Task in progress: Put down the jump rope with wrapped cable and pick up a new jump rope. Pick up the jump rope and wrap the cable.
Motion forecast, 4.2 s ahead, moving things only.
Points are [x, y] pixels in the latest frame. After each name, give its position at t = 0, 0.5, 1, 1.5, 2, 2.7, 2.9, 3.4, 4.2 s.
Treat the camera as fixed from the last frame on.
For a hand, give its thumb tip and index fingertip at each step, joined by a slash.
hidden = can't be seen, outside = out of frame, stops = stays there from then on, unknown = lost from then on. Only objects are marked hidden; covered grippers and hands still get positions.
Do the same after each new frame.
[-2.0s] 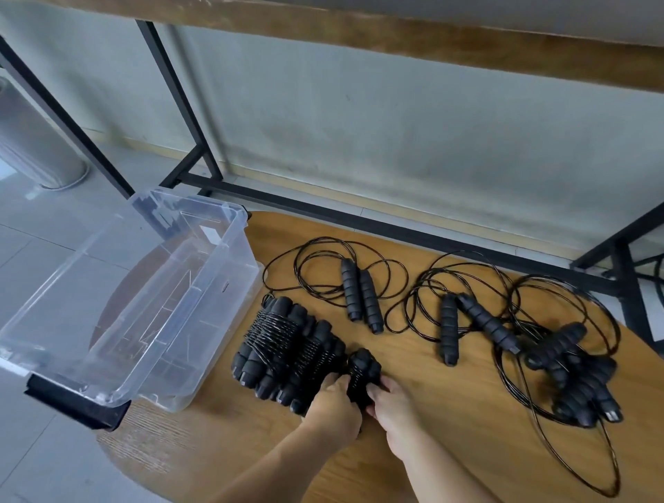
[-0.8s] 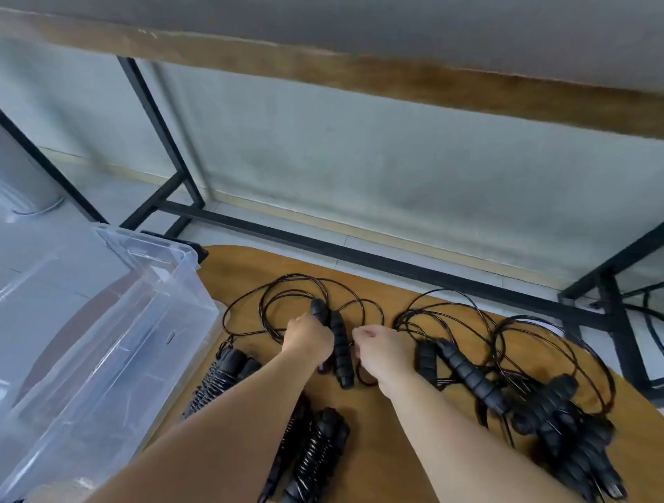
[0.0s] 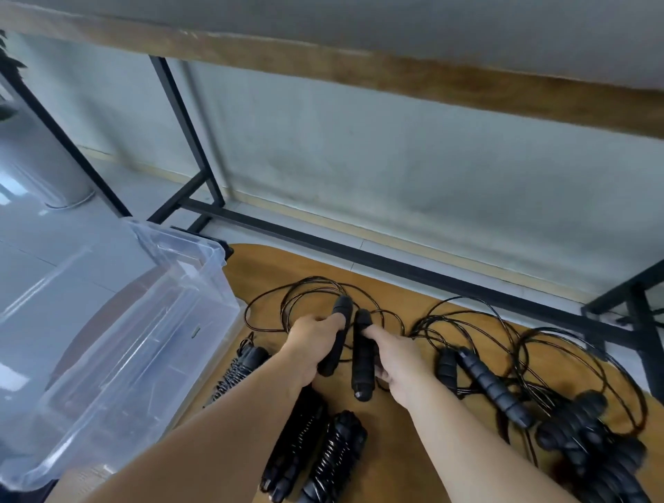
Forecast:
black jump rope with foam handles: [350, 345] [351, 310] hidden hidden hidden hidden hidden hidden hidden
left hand: [343, 318]/[340, 329] [335, 267]/[356, 289] unknown
right hand: [362, 332]/[363, 344] [391, 297]/[379, 303] [645, 90]/[588, 143] unknown

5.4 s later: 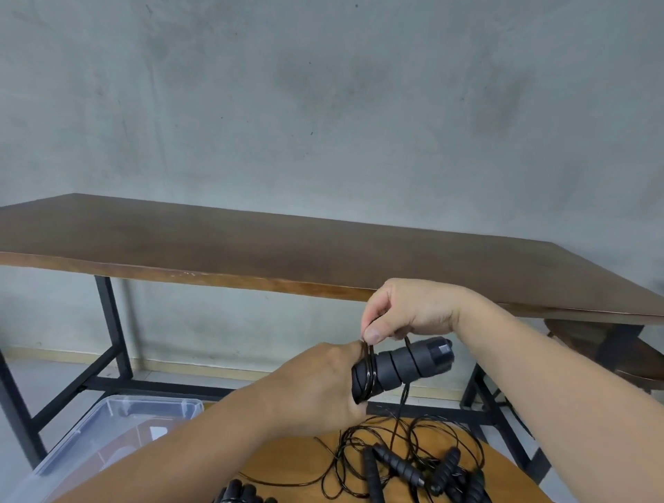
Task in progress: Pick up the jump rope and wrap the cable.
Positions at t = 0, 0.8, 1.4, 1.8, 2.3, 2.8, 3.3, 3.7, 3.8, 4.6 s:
black jump rope with foam handles: [382, 373] [346, 341] [335, 359] [342, 372] [356, 361] [355, 333] [333, 320] [338, 345] [338, 347] [372, 362]
left hand: [369, 399]/[370, 372] [326, 359]/[329, 299] [311, 366]/[323, 338] [319, 371]/[337, 345] [338, 370]/[350, 343] [336, 349]/[344, 303] [313, 331]/[326, 291] [313, 348]/[331, 312] [318, 347]/[338, 311] [390, 391]/[387, 346]
right hand: [360, 339]/[362, 339] [341, 362]/[327, 378] [339, 366]/[343, 384] [333, 361]/[341, 354] [357, 321]/[368, 321] [351, 340]/[349, 347] [340, 349]/[323, 365] [348, 356]/[353, 377] [348, 352]/[352, 364] [366, 330]/[376, 340]

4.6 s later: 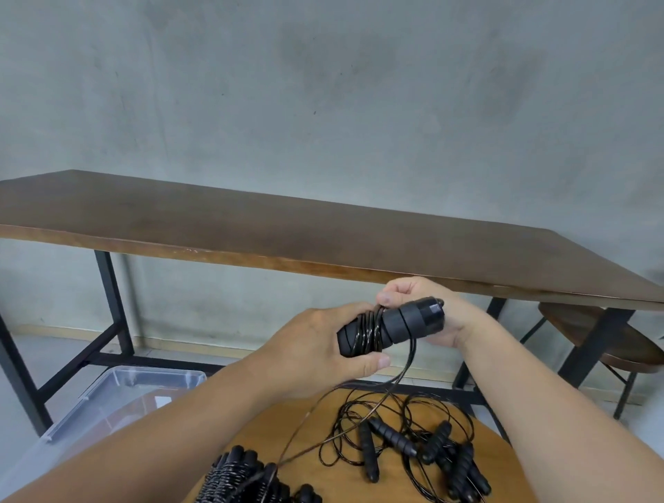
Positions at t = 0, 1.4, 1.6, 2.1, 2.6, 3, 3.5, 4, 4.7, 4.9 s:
black jump rope with foam handles: [373, 330] [338, 329] [338, 336] [352, 353] [353, 327] [344, 308] [332, 309] [328, 329] [340, 355] [341, 356]
left hand: [390, 355]/[389, 315] [326, 331]/[342, 284] [327, 338]/[345, 295] [340, 350]/[368, 309] [336, 348]/[367, 297] [330, 329]/[353, 278] [317, 319]/[334, 279] [313, 329]/[331, 287] [327, 354]/[357, 311] [327, 360]/[360, 318]
right hand: [369, 300]/[377, 310] [347, 352]/[356, 377] [349, 346]/[353, 361] [360, 343]/[366, 334] [365, 298]/[359, 306] [354, 306]/[344, 308] [346, 326]/[329, 334] [344, 342]/[352, 361] [351, 341]/[353, 334] [353, 338]/[355, 326]

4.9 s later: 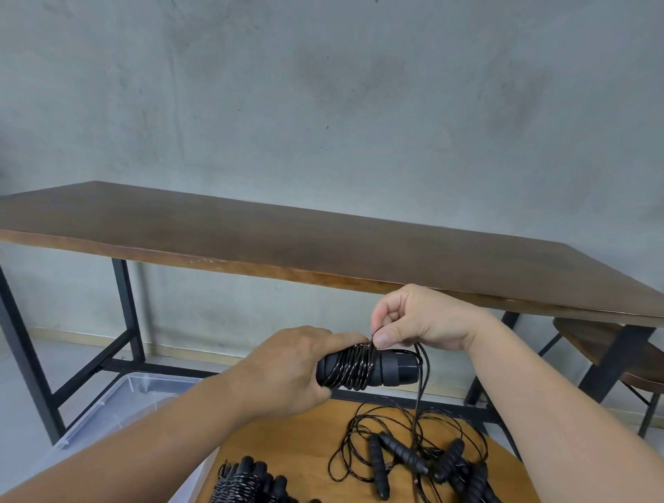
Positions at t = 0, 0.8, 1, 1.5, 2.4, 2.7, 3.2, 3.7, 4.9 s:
black jump rope with foam handles: [356, 368] [347, 332] [343, 327] [336, 327] [344, 368] [348, 374] [354, 352] [337, 330] [326, 344]
left hand: [342, 372]/[375, 331] [328, 355]/[359, 306] [325, 349]/[353, 305] [317, 331]/[334, 291] [326, 368]/[361, 333] [325, 379]/[370, 342] [331, 378]/[374, 331] [318, 358]/[347, 312] [306, 340]/[330, 301]
right hand: [368, 350]/[370, 338] [359, 333]/[357, 329] [358, 331]/[349, 331] [349, 346]/[348, 368] [353, 364]/[363, 356] [359, 350]/[368, 345] [360, 322]/[359, 335] [351, 335]/[347, 342] [351, 349]/[363, 365]

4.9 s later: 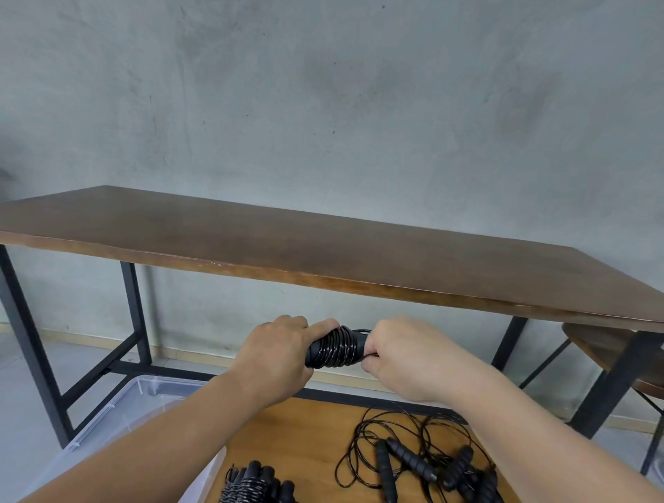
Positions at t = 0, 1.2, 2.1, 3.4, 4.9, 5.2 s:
black jump rope with foam handles: [336, 348] [349, 388] [361, 395] [362, 387] [353, 387] [359, 387]
left hand: [316, 345]/[339, 306] [323, 405]/[357, 351] [388, 419]/[347, 384] [385, 396]/[352, 372] [366, 384]/[341, 361] [371, 383]/[346, 358]
right hand: [361, 355]/[374, 370] [354, 355]/[377, 356] [350, 356]/[357, 373] [365, 357]/[365, 350] [378, 367]/[363, 383] [381, 382]/[373, 376]

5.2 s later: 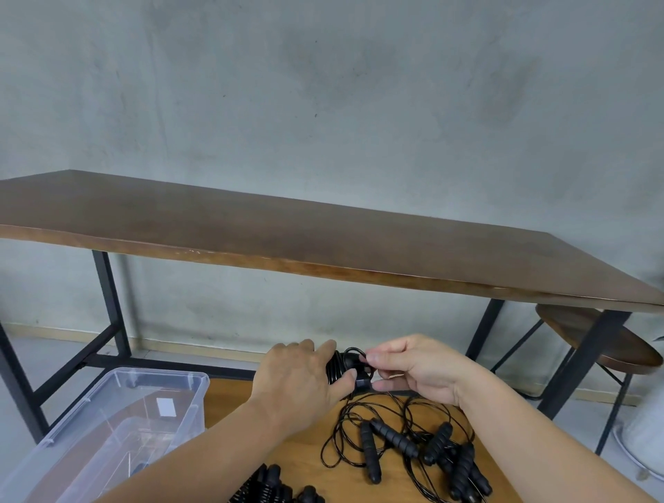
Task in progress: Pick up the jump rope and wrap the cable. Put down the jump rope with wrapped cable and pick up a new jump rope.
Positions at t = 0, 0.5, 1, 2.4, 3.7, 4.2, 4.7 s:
black jump rope with foam handles: [343, 370] [351, 378] [351, 372] [349, 385] [312, 497] outside outside
left hand: [356, 366]/[330, 342] [363, 375]/[332, 356] [366, 371]/[337, 341] [368, 383]/[340, 366] [302, 468]/[297, 463] outside/[288, 493] outside/[293, 492]
right hand: [365, 364]/[357, 360] [368, 368]/[360, 355] [373, 358]/[366, 356] [338, 356]/[347, 347] [323, 479]/[317, 484] [305, 502]/outside outside

